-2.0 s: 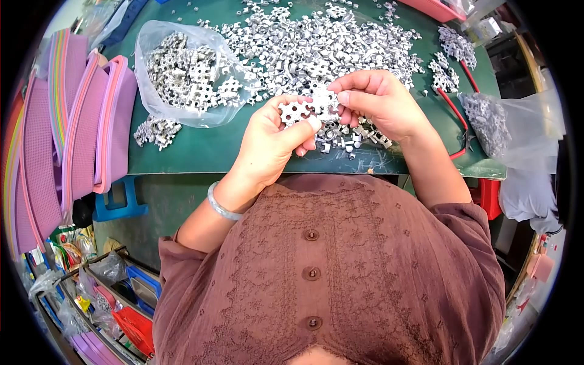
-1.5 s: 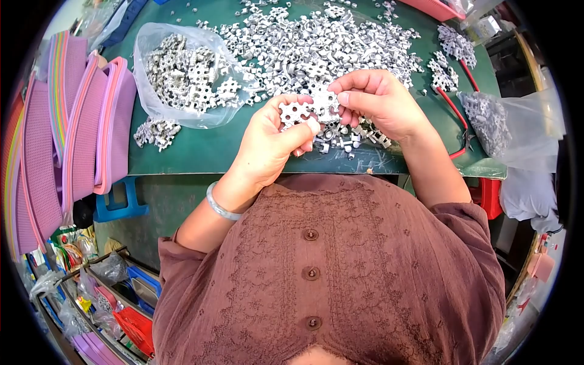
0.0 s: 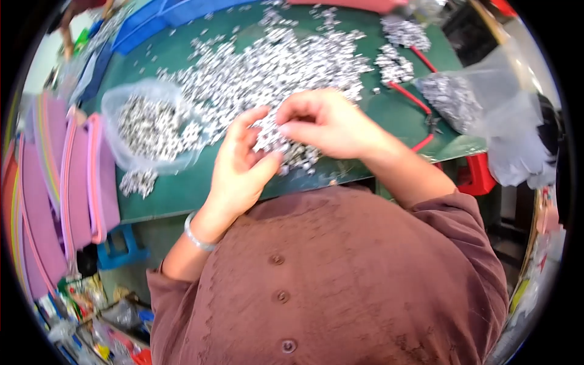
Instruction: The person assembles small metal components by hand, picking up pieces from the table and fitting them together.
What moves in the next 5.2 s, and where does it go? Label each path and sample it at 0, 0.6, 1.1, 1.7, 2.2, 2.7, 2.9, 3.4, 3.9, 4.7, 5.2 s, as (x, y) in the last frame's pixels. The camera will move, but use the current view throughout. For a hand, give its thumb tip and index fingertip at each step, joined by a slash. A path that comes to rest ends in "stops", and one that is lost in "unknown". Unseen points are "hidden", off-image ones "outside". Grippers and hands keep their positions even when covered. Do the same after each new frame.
linked pair of silver lattice pieces: (271, 134) (393, 37) (427, 69) (405, 24) hidden hidden hidden hidden hidden hidden hidden
silver metal lattice piece: hidden hidden hidden hidden hidden (262, 127) (251, 137) (252, 135) (254, 132) (257, 136) (259, 138)
left hand: (280, 154)/(265, 111) (240, 152)/(240, 137) (247, 146)/(249, 134) (235, 146)/(237, 135) (235, 160)/(237, 149) (250, 156)/(251, 143) (254, 156)/(256, 151) (253, 152)/(256, 151) (254, 150)/(257, 148) (257, 154)/(260, 153) (260, 155)/(262, 154)
right hand: (287, 131)/(282, 126) (409, 34)/(405, 31) (443, 71)/(439, 63) (418, 22)/(417, 21) (340, 62)/(335, 54) (274, 121)/(268, 114) (259, 127)/(252, 123) (258, 120)/(251, 120) (263, 118)/(254, 118) (264, 122)/(249, 121) (265, 124)/(253, 123)

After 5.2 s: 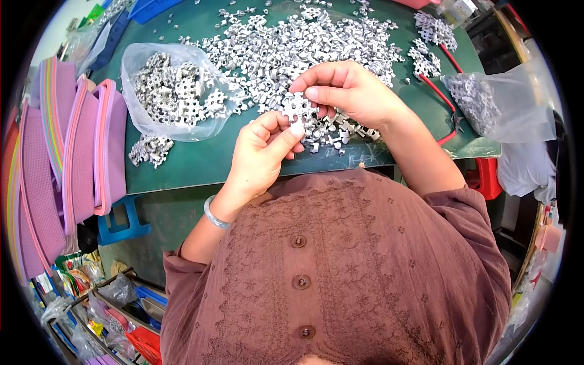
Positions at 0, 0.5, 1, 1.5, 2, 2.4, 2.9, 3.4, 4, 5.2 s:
silver metal lattice piece: (299, 109) (304, 110) (302, 106) (305, 108) (304, 111) (302, 111) (301, 113) (304, 113) (317, 107) (310, 110)
left hand: (299, 126)/(299, 126) (300, 127)/(302, 122) (289, 119)/(310, 118) (291, 121)/(311, 120) (290, 120)/(303, 108) (289, 121)/(300, 115) (286, 121)/(300, 116) (289, 122)/(298, 118) (307, 121)/(302, 113) (290, 119)/(302, 107)
right hand: (309, 94)/(295, 93) (310, 93)/(301, 91) (311, 86)/(312, 92) (312, 87)/(312, 91) (313, 87)/(314, 92) (312, 89)/(314, 94) (313, 96)/(316, 99) (313, 92)/(315, 98) (321, 87)/(314, 90) (319, 89)/(322, 95)

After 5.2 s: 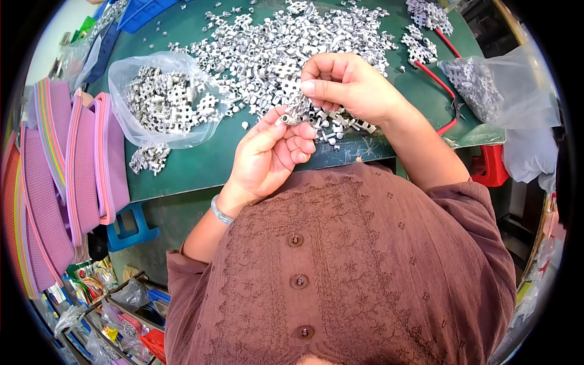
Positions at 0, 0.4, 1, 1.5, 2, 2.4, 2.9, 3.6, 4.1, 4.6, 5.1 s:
silver metal lattice piece: (297, 109) (298, 112) outside hidden hidden hidden hidden hidden hidden hidden hidden
silver metal lattice piece: hidden hidden hidden hidden (279, 61) (279, 92) (286, 97) (286, 103) (286, 104) (295, 100) (296, 100)
left hand: (278, 119)/(289, 106) (281, 122)/(293, 107) (274, 127)/(284, 116) (263, 125)/(272, 116) (259, 121)/(267, 111) (273, 111)/(278, 102) unknown
right hand: (304, 86)/(308, 92) (309, 88)/(311, 92) outside outside (288, 61)/(288, 56) (284, 76)/(280, 80) (294, 75)/(278, 77) (296, 89)/(284, 83) (300, 87)/(287, 83) (297, 79)/(287, 84) (300, 80)/(287, 85)

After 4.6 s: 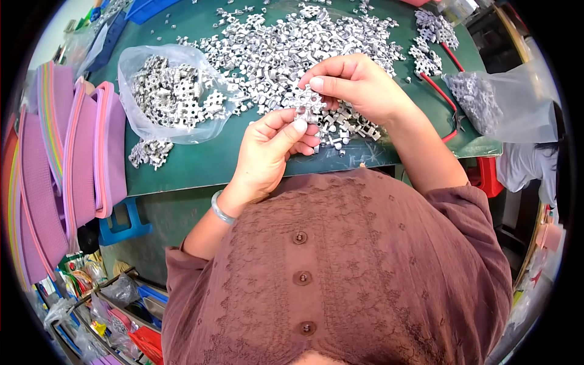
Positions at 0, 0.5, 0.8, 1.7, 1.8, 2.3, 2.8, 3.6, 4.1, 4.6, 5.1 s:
silver metal lattice piece: (308, 103) (309, 103) (310, 103) (307, 106) (305, 106) (308, 105) (308, 105) (309, 106) (305, 111) (302, 115) (205, 88)
left hand: (299, 122)/(305, 115) (298, 121)/(307, 116) (299, 121)/(307, 115) (295, 117)/(302, 105) (289, 116)/(304, 107) (285, 112)/(315, 117) (286, 114)/(314, 119) (289, 115)/(314, 115) (290, 116)/(315, 123) (293, 119)/(316, 124) (190, 102)/(210, 94)
right hand: (313, 83)/(302, 87) (315, 84)/(302, 87) (316, 84)/(302, 87) (311, 87)/(307, 92) (311, 86)/(308, 91) (314, 79)/(308, 90) (317, 82)/(305, 90) (317, 87)/(304, 88) (312, 94)/(308, 94) (310, 95)/(310, 98) (330, 70)/(325, 66)

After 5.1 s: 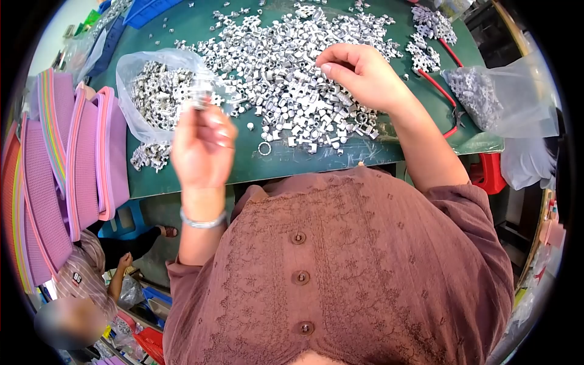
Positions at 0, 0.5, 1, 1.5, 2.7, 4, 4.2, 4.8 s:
silver metal lattice piece: hidden (297, 78) (294, 105) (299, 109) (300, 116) stops
left hand: (187, 106)/(206, 98) (238, 109)/(252, 99) (292, 121)/(282, 100) (290, 125)/(288, 115) (287, 127)/(297, 119) (294, 134)/(294, 122) stops
right hand: (325, 69)/(320, 66) (308, 80)/(301, 69) (308, 102)/(302, 90) (314, 112)/(310, 99) (312, 102)/(304, 95) (308, 98)/(298, 96) stops

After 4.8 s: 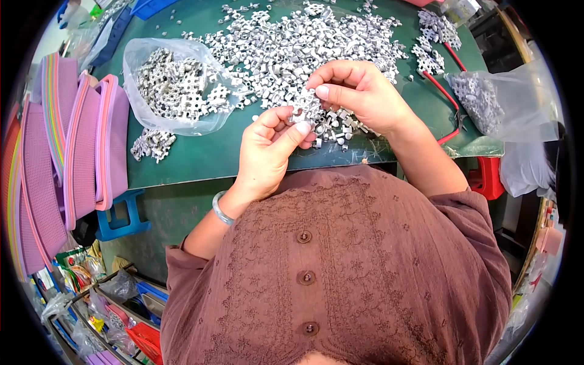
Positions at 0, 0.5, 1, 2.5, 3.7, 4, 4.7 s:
left hand: (302, 124)/(301, 112) (301, 121)/(305, 112) (303, 119)/(297, 105) (283, 110)/(300, 106) (289, 116)/(302, 125) (288, 116)/(302, 125) (216, 90)/(239, 82)
right hand: (319, 91)/(310, 87) (319, 89)/(310, 87) (319, 89)/(311, 86) (316, 84)/(316, 88) (308, 89)/(313, 92) (310, 86)/(314, 91) (357, 101)/(360, 88)

